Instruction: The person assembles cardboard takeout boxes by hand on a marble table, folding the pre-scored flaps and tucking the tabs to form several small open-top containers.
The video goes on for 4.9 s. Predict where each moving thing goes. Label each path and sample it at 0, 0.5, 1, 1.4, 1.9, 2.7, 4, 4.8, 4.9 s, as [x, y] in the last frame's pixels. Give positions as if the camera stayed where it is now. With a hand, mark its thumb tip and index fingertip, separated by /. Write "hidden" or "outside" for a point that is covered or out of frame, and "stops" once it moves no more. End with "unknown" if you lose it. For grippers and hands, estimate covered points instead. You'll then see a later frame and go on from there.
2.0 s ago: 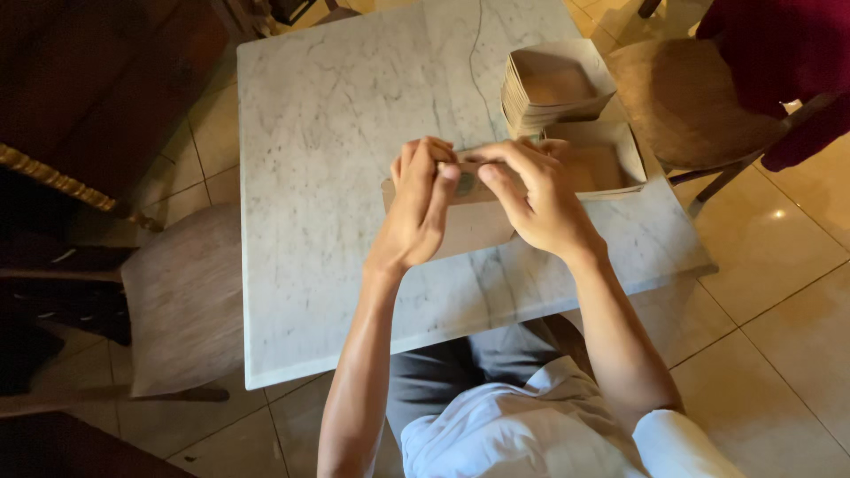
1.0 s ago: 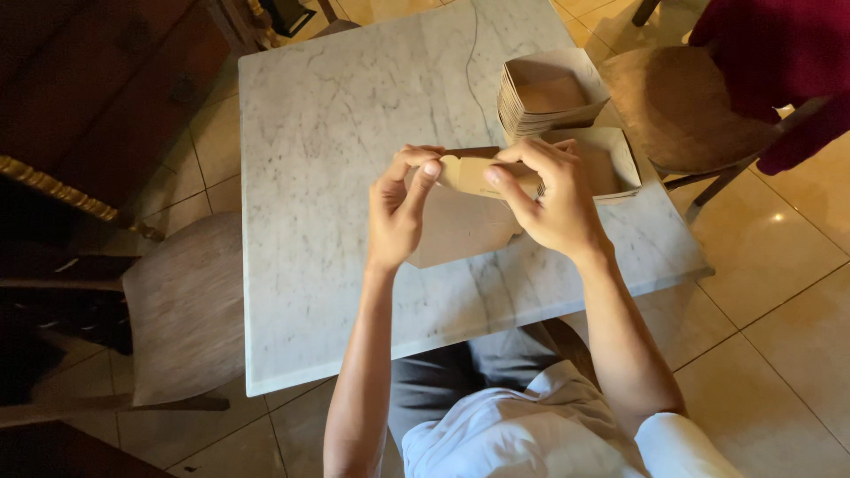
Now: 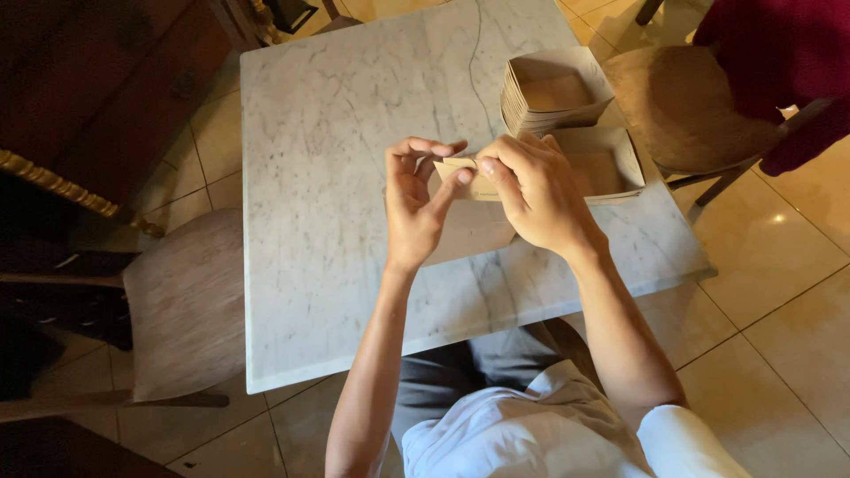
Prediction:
folded brown cardboard box: [474, 179] [474, 185] [473, 189] [477, 191] [476, 188] [477, 181] [590, 145] [597, 152] [596, 152]
left hand: [469, 173]/[431, 144] [479, 197]/[463, 161] [476, 206]/[474, 163] [468, 182]/[464, 158] [477, 192]/[467, 159] [442, 165]/[437, 153] [471, 221]/[460, 189] [455, 238]/[448, 214] [454, 238]/[447, 214]
right hand: [484, 161]/[488, 176] [484, 163]/[490, 181] [480, 171]/[487, 189] [484, 164]/[487, 178] [485, 166]/[490, 181] [502, 171]/[497, 167] [609, 197]/[598, 101] [628, 186]/[596, 123] [623, 186]/[595, 119]

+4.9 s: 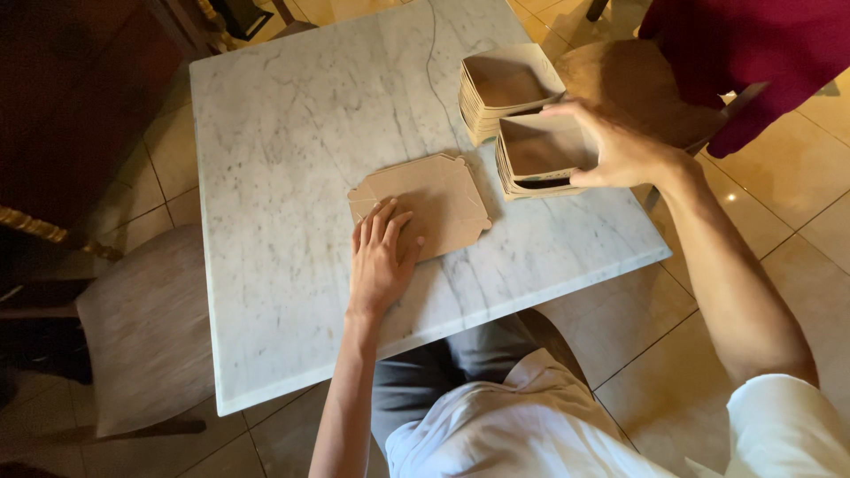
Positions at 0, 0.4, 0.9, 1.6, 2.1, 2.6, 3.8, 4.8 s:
pre-scored brown cardboard box blank: [421, 208] [421, 208] [421, 208] [421, 208] [421, 208] [421, 208] [388, 214] [385, 215]
left hand: [419, 239]/[410, 216] [418, 239]/[409, 215] [421, 242]/[410, 218] [419, 240]/[408, 217] [419, 242]/[408, 218] [419, 241]/[407, 217] [404, 269]/[402, 248] [383, 243]/[379, 216]
right hand: [576, 177]/[545, 114] [538, 153]/[562, 97] [583, 123]/[596, 106] [595, 113]/[590, 113] [588, 125]/[588, 124] [502, 150]/[538, 114] [441, 255]/[443, 250] [400, 244]/[388, 223]

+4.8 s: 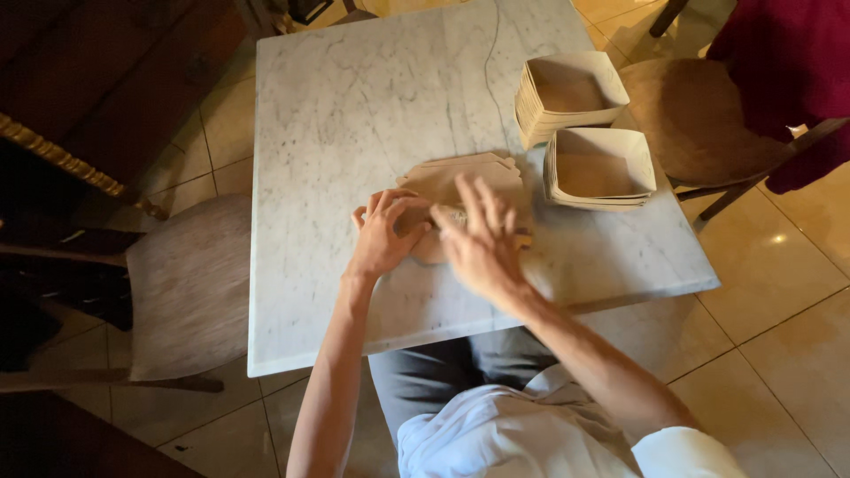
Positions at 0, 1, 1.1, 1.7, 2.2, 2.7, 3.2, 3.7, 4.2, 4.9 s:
left hand: [427, 232]/[427, 206] [433, 232]/[432, 203] [434, 237]/[438, 205] [456, 231]/[454, 235] [428, 244]/[428, 226] [449, 228]/[435, 227] [446, 225]/[444, 215] [446, 229]/[444, 218] [435, 270]/[423, 244] [421, 222]/[411, 221]
right hand: [445, 235]/[436, 213] [508, 239]/[523, 199] [508, 238]/[520, 215] [508, 233]/[494, 211] [475, 245]/[467, 240] [469, 224]/[469, 208] [449, 248]/[455, 235] [498, 241]/[493, 242] [466, 245]/[471, 235] [470, 257]/[445, 242]

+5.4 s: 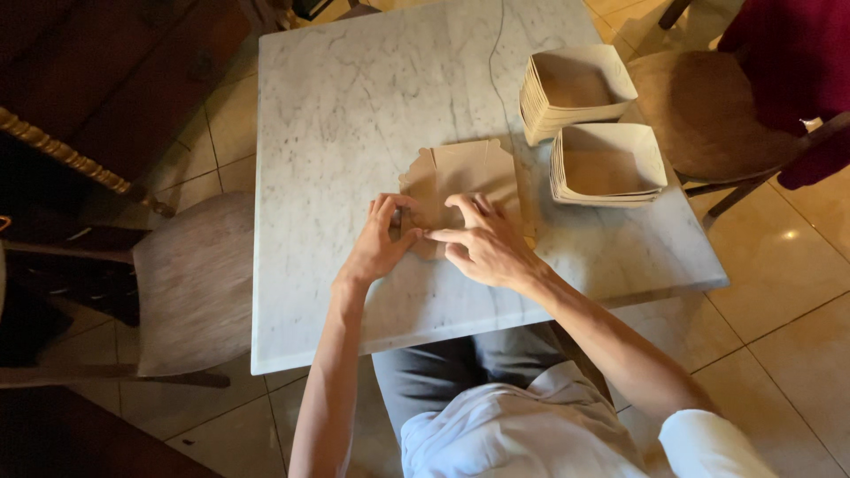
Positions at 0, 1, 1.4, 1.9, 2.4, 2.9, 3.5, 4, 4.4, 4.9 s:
left hand: [421, 239]/[415, 208] [473, 238]/[480, 214] [483, 235]/[475, 226] [482, 236]/[488, 227] [481, 234]/[490, 226] [489, 265]/[481, 207] [449, 220]/[446, 208] [432, 226]/[434, 228] [440, 264]/[439, 237] [442, 223]/[416, 213]
right hand: [452, 248]/[433, 242] [502, 262]/[508, 231] [505, 210]/[509, 214] [507, 237]/[502, 232] [521, 242]/[513, 233] [502, 229]/[510, 183] [492, 252]/[498, 242] [518, 241]/[498, 222] [467, 249]/[465, 240] [467, 214]/[462, 198]

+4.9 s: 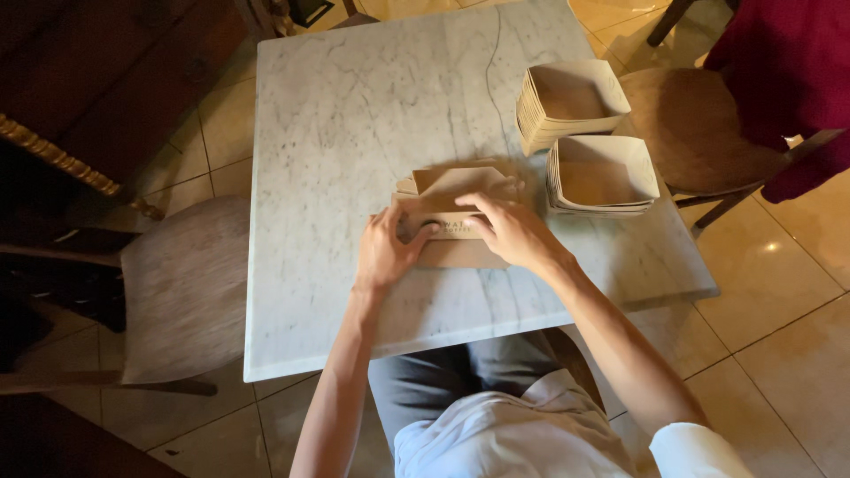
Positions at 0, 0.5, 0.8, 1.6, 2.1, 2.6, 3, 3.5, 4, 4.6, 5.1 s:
left hand: [440, 230]/[414, 219] [426, 237]/[430, 221] [426, 237]/[426, 215] [431, 245]/[425, 227] [449, 247]/[448, 251] [448, 274]/[432, 257] [445, 240]/[436, 226] [453, 245]/[435, 215] [452, 244]/[466, 234] [492, 241]/[498, 236] [486, 246]/[500, 238]
right hand: [466, 221]/[460, 205] [439, 240]/[434, 224] [458, 248]/[452, 237] [501, 245]/[514, 239] [475, 266]/[470, 245] [479, 252]/[477, 245] [472, 226]/[480, 219] [469, 250]/[471, 251] [503, 257]/[501, 221] [518, 233]/[520, 232] [509, 208]/[504, 195]

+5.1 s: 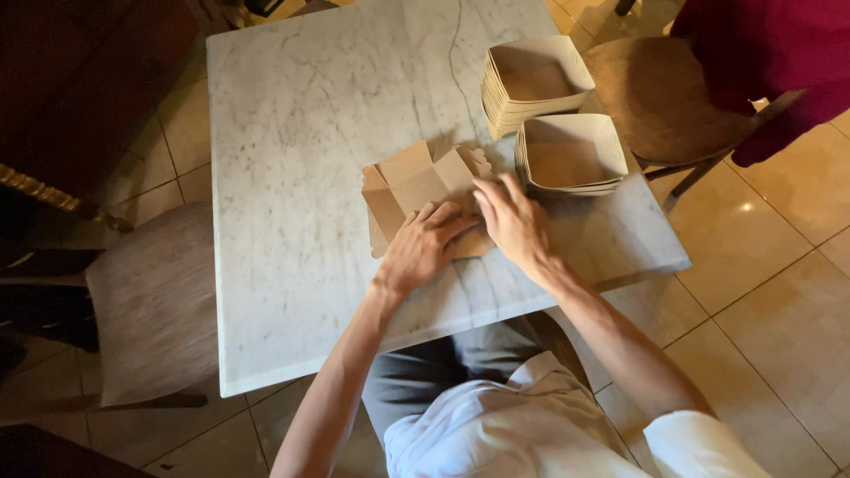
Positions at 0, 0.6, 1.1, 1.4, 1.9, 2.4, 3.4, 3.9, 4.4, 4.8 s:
left hand: [458, 238]/[472, 229] [451, 246]/[471, 232] [451, 247]/[473, 230] [445, 268]/[446, 218] [420, 265]/[412, 246] [414, 229]/[403, 232] [400, 236]/[395, 203] [400, 243]/[396, 215] [416, 254]/[397, 235] [449, 238]/[444, 229]
right hand: [479, 198]/[473, 184] [500, 240]/[484, 223] [508, 240]/[493, 219] [485, 232]/[489, 217] [453, 234]/[440, 212] [454, 263]/[451, 260] [453, 269]/[423, 248] [445, 267]/[417, 244] [511, 247]/[489, 198] [483, 210]/[484, 204]

